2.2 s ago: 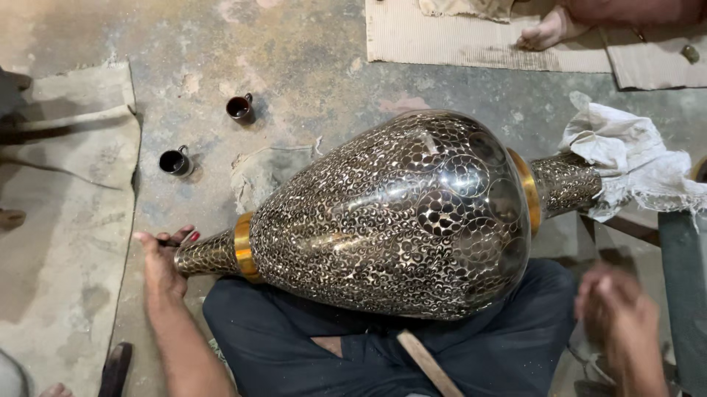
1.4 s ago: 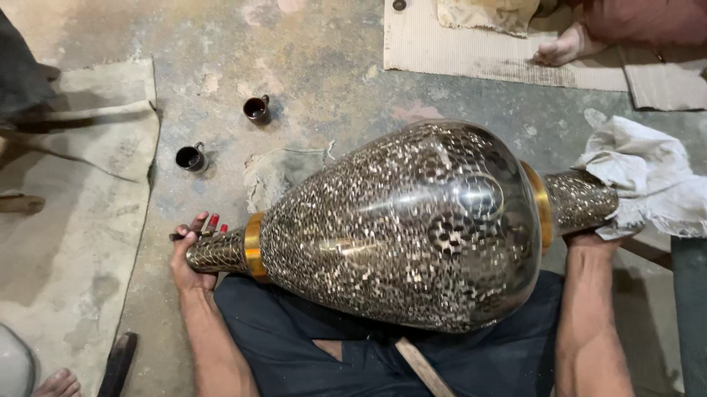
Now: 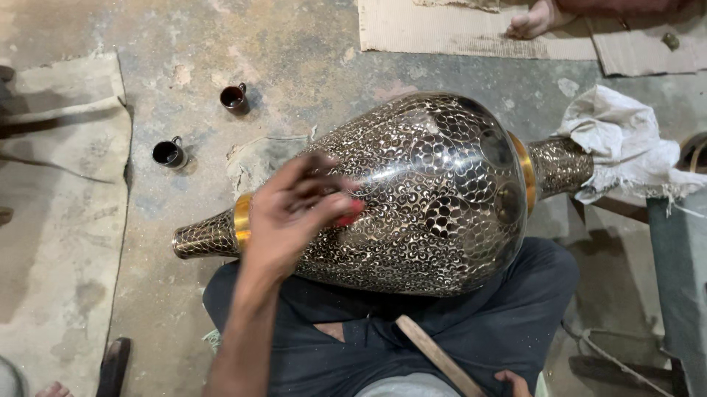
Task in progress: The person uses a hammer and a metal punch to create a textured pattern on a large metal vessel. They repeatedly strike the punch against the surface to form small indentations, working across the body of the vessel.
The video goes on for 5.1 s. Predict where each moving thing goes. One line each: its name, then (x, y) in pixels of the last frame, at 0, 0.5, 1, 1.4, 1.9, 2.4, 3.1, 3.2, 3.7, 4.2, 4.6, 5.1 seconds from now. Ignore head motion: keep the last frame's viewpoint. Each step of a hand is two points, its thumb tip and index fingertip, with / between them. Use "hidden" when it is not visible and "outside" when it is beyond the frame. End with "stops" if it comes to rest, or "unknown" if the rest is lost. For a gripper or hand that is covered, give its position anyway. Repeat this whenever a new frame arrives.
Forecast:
wooden stick mallet: (444, 362) (498, 384) (629, 223) (631, 112) (552, 197) (555, 167) (611, 109) (614, 135) (499, 182) (491, 187) (487, 188) (524, 160)
metal punch: (326, 190) (458, 184) (469, 210) (466, 204) (452, 211) (458, 198) (453, 207) (450, 207) (447, 215) (454, 212) (459, 210) (465, 207)
left hand: (341, 196)/(334, 162) (453, 208)/(468, 168) (440, 221)/(476, 195) (441, 218)/(469, 194) (457, 226)/(458, 198) (455, 217)/(463, 183) (448, 227)/(453, 193) (446, 224)/(451, 199) (446, 226)/(451, 207) (446, 226)/(456, 211) (455, 221)/(465, 210) (450, 226)/(463, 202)
right hand: (462, 357)/(465, 353) (562, 352)/(568, 347) (628, 306)/(643, 284) (623, 252)/(635, 229) (620, 217)/(625, 195) (632, 209)/(638, 175) (595, 190)/(591, 158) (592, 201)/(589, 164) (598, 197)/(597, 176) (605, 207)/(588, 180) (609, 218)/(574, 189) (609, 216)/(591, 189)

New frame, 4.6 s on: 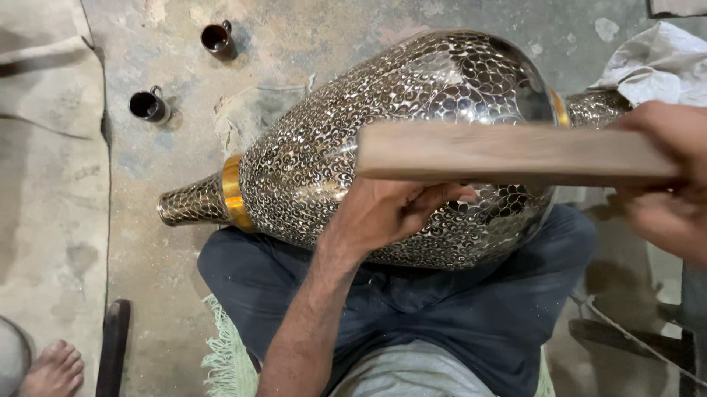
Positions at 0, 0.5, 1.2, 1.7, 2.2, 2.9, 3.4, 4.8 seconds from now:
wooden stick mallet: (521, 154) (574, 117) (617, 132) (687, 125) (569, 146) (535, 159) (653, 123) (592, 134)
metal punch: (470, 173) (477, 170) (506, 169) (500, 165) (504, 167) (476, 173) (492, 166) (488, 136)
left hand: (466, 185)/(478, 173) (460, 190)/(475, 164) (465, 176)/(507, 155) (469, 183)/(498, 154) (467, 178)/(509, 154) (468, 182)/(498, 150) (460, 181)/(488, 161) (469, 171)/(486, 152)
right hand: (632, 184)/(598, 151) (632, 181)/(617, 151) (653, 206)/(647, 177) (650, 214)/(651, 189) (637, 205)/(631, 178) (614, 199)/(624, 163) (620, 215)/(607, 171) (617, 207)/(631, 184)

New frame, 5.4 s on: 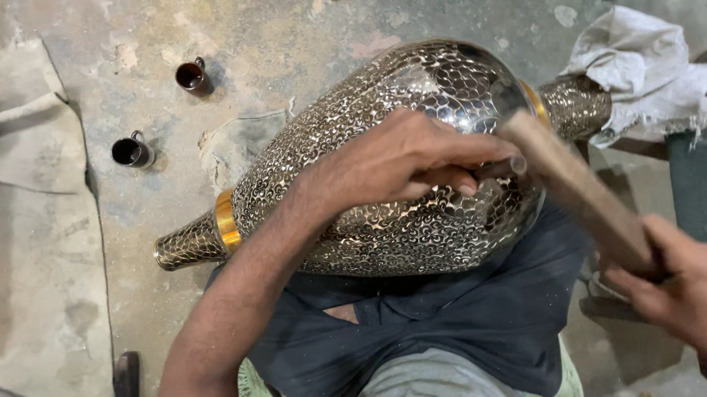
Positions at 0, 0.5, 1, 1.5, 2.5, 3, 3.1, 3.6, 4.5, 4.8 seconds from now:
wooden stick mallet: (583, 196) (581, 173) (566, 168) (664, 199) (531, 158) (654, 152) (546, 154) (663, 191) (608, 220) (668, 295)
metal punch: (503, 168) (485, 163) (492, 163) (483, 160) (473, 165) (492, 162) (484, 165) (499, 164) (516, 189) (518, 193)
left hand: (472, 174)/(513, 156) (467, 178)/(494, 155) (458, 166)/(498, 147) (454, 173)/(485, 147) (459, 180)/(477, 159) (463, 172)/(489, 156) (462, 171)/(490, 156) (469, 181)/(494, 161) (492, 186)/(528, 181) (496, 193)/(535, 185)
right hand: (596, 261)/(610, 238) (619, 233)/(625, 233) (578, 240)/(600, 208) (607, 216)/(577, 208) (622, 201)/(556, 220) (622, 210)/(573, 208) (624, 209)/(576, 204) (623, 200)/(587, 203) (598, 289)/(622, 258) (600, 290)/(621, 263)

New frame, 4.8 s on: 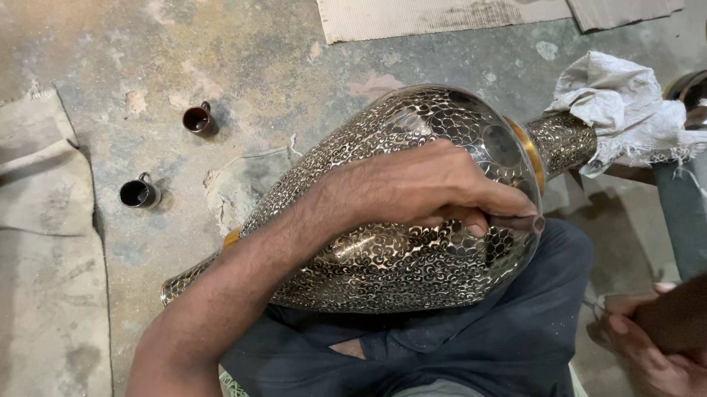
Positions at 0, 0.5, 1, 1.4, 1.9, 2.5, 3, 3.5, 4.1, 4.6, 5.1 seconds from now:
wooden stick mallet: (676, 318) (678, 295) (599, 220) (674, 296) (576, 222) (570, 215) (597, 228) (615, 235) (563, 212) (558, 198) (646, 202)
metal punch: (517, 223) (512, 219) (510, 220) (502, 219) (501, 216) (505, 217) (510, 222) (514, 226) (499, 195) (492, 186) (487, 189)
left hand: (496, 223)/(533, 215) (485, 220)/(522, 211) (483, 215)/(517, 210) (474, 216)/(511, 207) (483, 229)/(515, 208) (483, 225)/(518, 207) (485, 226)/(519, 212) (486, 226)/(513, 216) (481, 215)/(505, 178) (466, 199)/(500, 173) (455, 200)/(492, 177)
right hand: (607, 314)/(625, 285) (605, 308)/(617, 284) (595, 292)/(612, 273) (599, 286)/(610, 268) (576, 278)/(588, 266) (581, 269)/(594, 258) (582, 269)/(598, 264) (589, 262)/(614, 274) (575, 283)/(591, 255) (594, 272)/(600, 236) (621, 239)/(582, 229)

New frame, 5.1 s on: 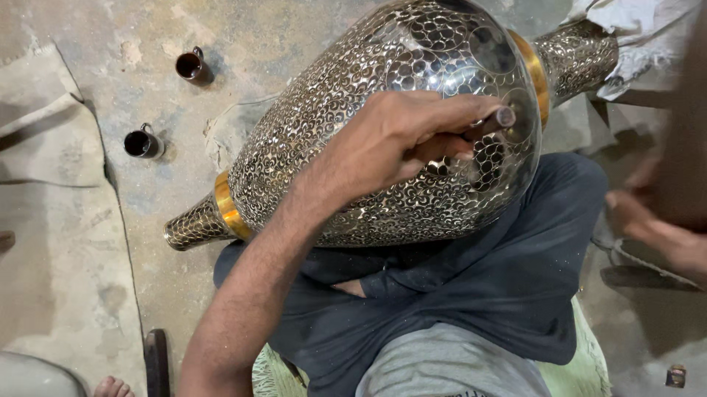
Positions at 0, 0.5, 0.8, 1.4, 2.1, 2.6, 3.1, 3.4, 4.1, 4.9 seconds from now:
wooden stick mallet: (685, 143) (595, 107) (561, 130) (561, 109) (606, 116) (668, 169) (593, 111) (573, 136) (587, 145) (669, 241)
metal punch: (492, 124) (483, 121) (484, 131) (487, 132) (493, 137) (496, 140) (500, 143) (489, 148) (536, 157) (534, 168)
left hand: (458, 139)/(497, 109) (469, 133)/(509, 101) (444, 143)/(487, 112) (448, 144)/(480, 120) (462, 162)/(494, 121) (468, 155)/(501, 126) (469, 156)/(502, 127) (460, 160)/(486, 142) (504, 153)/(547, 142) (505, 159)/(544, 154)
right hand: (651, 185)/(609, 177) (652, 189)/(603, 194) (646, 192)/(604, 195) (635, 191)/(604, 190) (623, 194)/(600, 190) (626, 184)/(602, 186) (636, 180)/(613, 181) (645, 178)/(623, 177) (590, 215)/(600, 189) (593, 215)/(611, 220)

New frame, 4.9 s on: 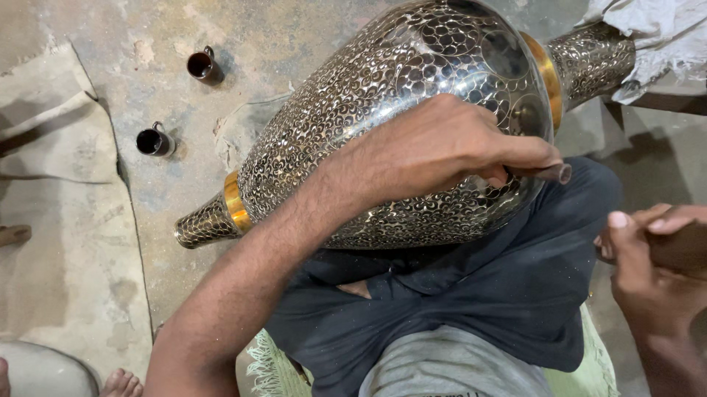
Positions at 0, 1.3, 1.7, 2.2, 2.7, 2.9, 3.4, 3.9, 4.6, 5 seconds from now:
wooden stick mallet: (683, 248) (654, 181) (610, 173) (685, 234) (678, 253) (685, 248) (640, 219) (666, 255) (573, 58) (536, 70)
metal punch: (545, 172) (548, 166) (543, 173) (548, 180) (549, 187) (547, 189) (540, 196) (387, 80) (434, 152) (448, 147)
left hand: (515, 162)/(554, 157) (519, 161)/(562, 153) (517, 160)/(561, 157) (516, 160)/(558, 163) (521, 174)/(559, 175) (518, 175)/(562, 178) (514, 194)/(564, 185) (408, 116)/(403, 75) (455, 155)/(440, 129) (472, 155)/(454, 126)
right hand: (604, 219)/(623, 226) (608, 251)/(630, 246) (606, 236)/(623, 251) (605, 239)/(632, 252) (605, 250)/(628, 244) (619, 245)/(645, 252) (627, 260)/(652, 256) (578, 241)/(595, 239) (649, 117)/(660, 92) (638, 87)/(640, 54)

